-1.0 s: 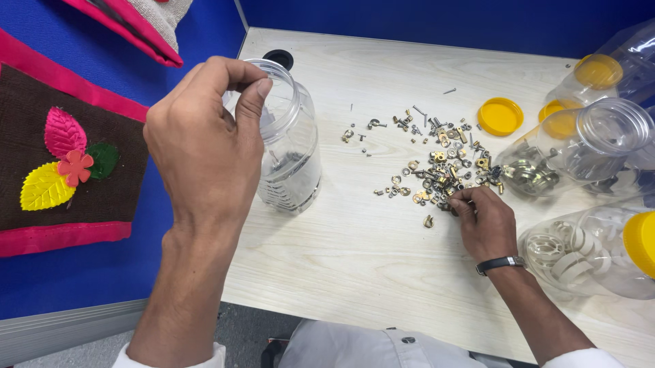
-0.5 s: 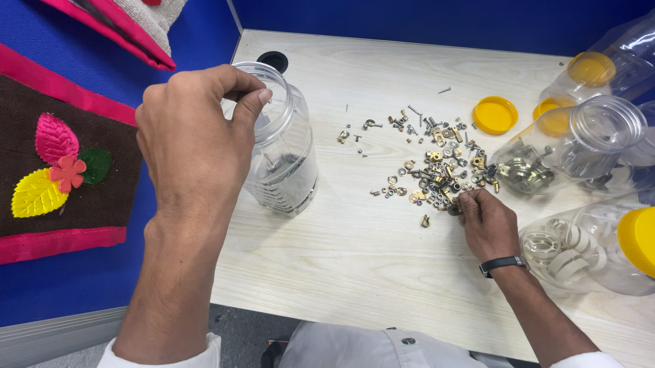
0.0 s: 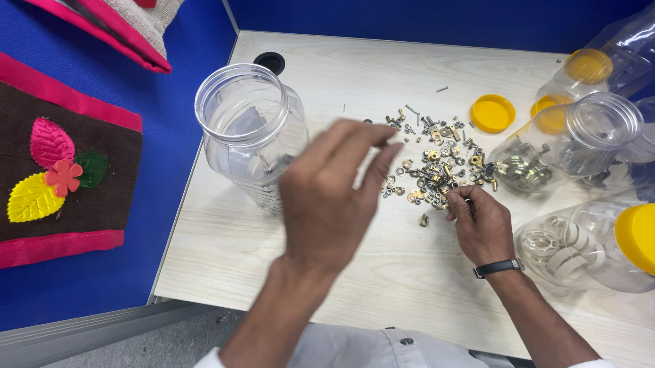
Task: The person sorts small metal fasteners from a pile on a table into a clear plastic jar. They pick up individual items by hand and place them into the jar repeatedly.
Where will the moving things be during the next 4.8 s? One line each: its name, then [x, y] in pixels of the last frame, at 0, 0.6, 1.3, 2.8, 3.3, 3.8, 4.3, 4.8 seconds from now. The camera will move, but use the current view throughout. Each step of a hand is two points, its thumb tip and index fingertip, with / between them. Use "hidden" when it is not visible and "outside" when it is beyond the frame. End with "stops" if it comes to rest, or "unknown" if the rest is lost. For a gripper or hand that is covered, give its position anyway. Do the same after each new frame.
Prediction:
small silver washer: [451, 192] [442, 204] [380, 160] hidden hidden hidden hidden hidden
small metal nut: hidden hidden hidden hidden [414, 204] [408, 212] [377, 156] [243, 71]
left hand: [398, 150]/[388, 135] [442, 212]/[439, 204] [377, 174]/[377, 162] [249, 95]/[241, 78] [394, 210]/[392, 190] [408, 214]/[403, 208] [377, 163]/[364, 164] [244, 78]/[227, 73]
right hand: [450, 196]/[450, 198] [445, 203]/[439, 209] [464, 206]/[465, 197] [460, 194]/[461, 193] [418, 212]/[418, 203] [412, 216]/[412, 201] [482, 198]/[486, 183] [478, 191]/[486, 188]

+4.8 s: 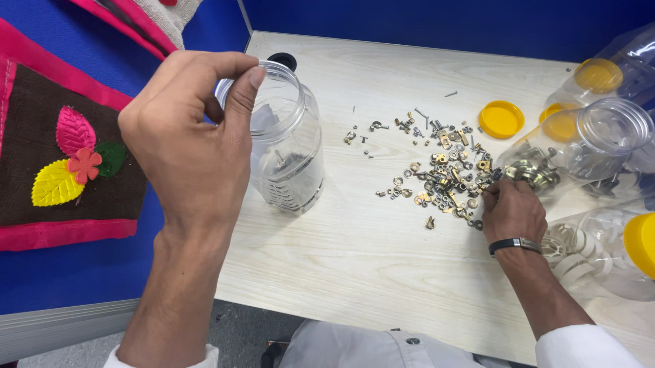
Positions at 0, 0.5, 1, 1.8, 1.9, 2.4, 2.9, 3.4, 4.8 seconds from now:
small metal fastener: hidden hidden [437, 201] [414, 199] [409, 191] [337, 123] [259, 96] hidden hidden
tiny metal fastener: hidden hidden hidden hidden hidden hidden hidden [465, 188] [426, 174]
left hand: [263, 73]/[247, 68] [259, 95]/[246, 83] [388, 154]/[375, 148] [413, 202]/[408, 202] [409, 195]/[400, 193] [333, 128]/[329, 128] [254, 97]/[243, 95] [355, 129]/[345, 119] [425, 181]/[422, 174]
right hand: [485, 195]/[493, 192] [489, 195]/[494, 192] [440, 207]/[443, 199] [443, 210]/[443, 200] [456, 206]/[457, 197] [458, 198]/[464, 194] [475, 197]/[477, 193] [468, 195]/[462, 193] [460, 192]/[454, 189]

